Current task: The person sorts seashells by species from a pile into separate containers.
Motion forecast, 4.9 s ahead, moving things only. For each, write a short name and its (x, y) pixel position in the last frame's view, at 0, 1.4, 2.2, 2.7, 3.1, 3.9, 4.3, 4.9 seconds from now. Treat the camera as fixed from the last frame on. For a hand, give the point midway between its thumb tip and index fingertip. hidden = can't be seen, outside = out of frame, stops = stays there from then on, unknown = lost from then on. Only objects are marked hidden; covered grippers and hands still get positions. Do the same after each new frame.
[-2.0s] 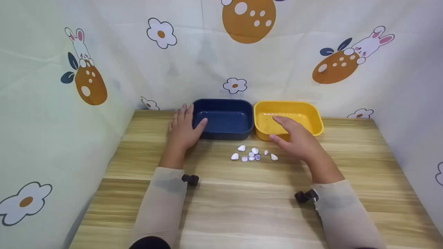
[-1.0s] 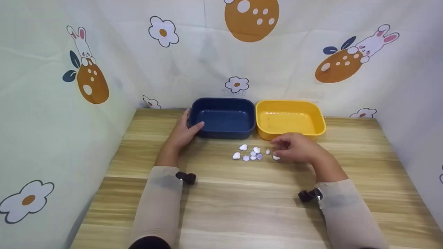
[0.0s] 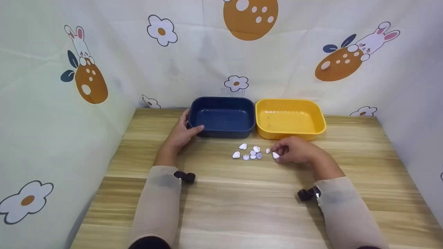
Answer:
white teardrop seashell: (276, 156) (267, 139) (249, 125) (235, 123) (237, 120) (240, 128) stops
right hand: (272, 160) (263, 145) (245, 130) (232, 126) (233, 123) (246, 134) (261, 140) (264, 147)

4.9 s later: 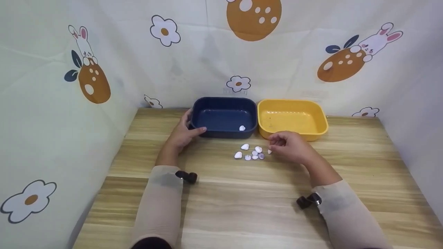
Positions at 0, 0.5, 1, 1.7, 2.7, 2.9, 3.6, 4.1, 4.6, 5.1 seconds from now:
small pale seashell: (269, 151) (269, 151) (269, 151) (271, 148) (294, 126) (298, 124) hidden hidden hidden hidden
right hand: (266, 147) (267, 155) (267, 156) (268, 153) (290, 129) (294, 126) (295, 124) (282, 129) (269, 141) (262, 152)

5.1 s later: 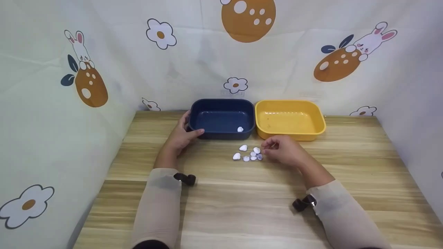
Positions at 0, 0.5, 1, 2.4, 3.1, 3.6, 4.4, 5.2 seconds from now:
round purple seashell: (260, 157) (260, 157) (260, 157) (265, 148) (277, 134) (288, 126) (294, 124) hidden
right hand: (261, 153) (259, 158) (257, 160) (262, 153) (274, 138) (284, 129) (291, 125) (266, 132)

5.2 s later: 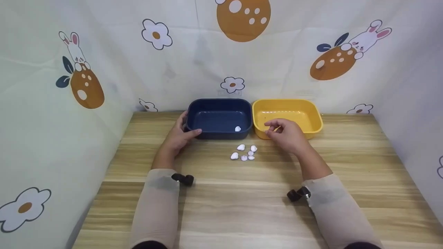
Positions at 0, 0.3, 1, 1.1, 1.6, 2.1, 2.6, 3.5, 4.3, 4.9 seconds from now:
small white seashell: (251, 158) (251, 158) (251, 158) (251, 158) (251, 158) (250, 157) (250, 159) (255, 146) (277, 125) (290, 117)
right hand: (263, 132) (254, 131) (249, 140) (248, 143) (247, 155) (247, 161) (249, 162) (254, 151) (274, 129) (287, 120)

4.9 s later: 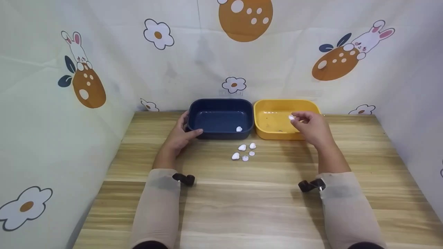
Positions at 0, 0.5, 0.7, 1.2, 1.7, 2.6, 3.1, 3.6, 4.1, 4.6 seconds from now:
small white seashell: (291, 118) (290, 118) (290, 120) (288, 124) (287, 128) stops
right hand: (288, 120) (289, 120) (286, 120) (262, 133) (254, 147) (249, 157) stops

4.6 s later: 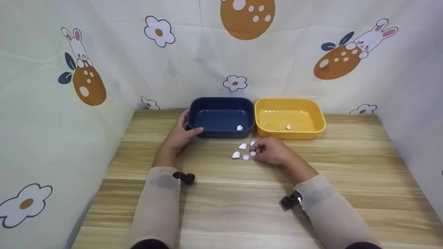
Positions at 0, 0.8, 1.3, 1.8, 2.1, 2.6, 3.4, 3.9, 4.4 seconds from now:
small round lilac seashell: (253, 154) (255, 150) (261, 140) (283, 124) (291, 120) hidden hidden hidden hidden
right hand: (249, 158) (251, 155) (259, 143) (279, 128) (287, 123) (286, 124) (266, 133) (254, 141) (250, 146)

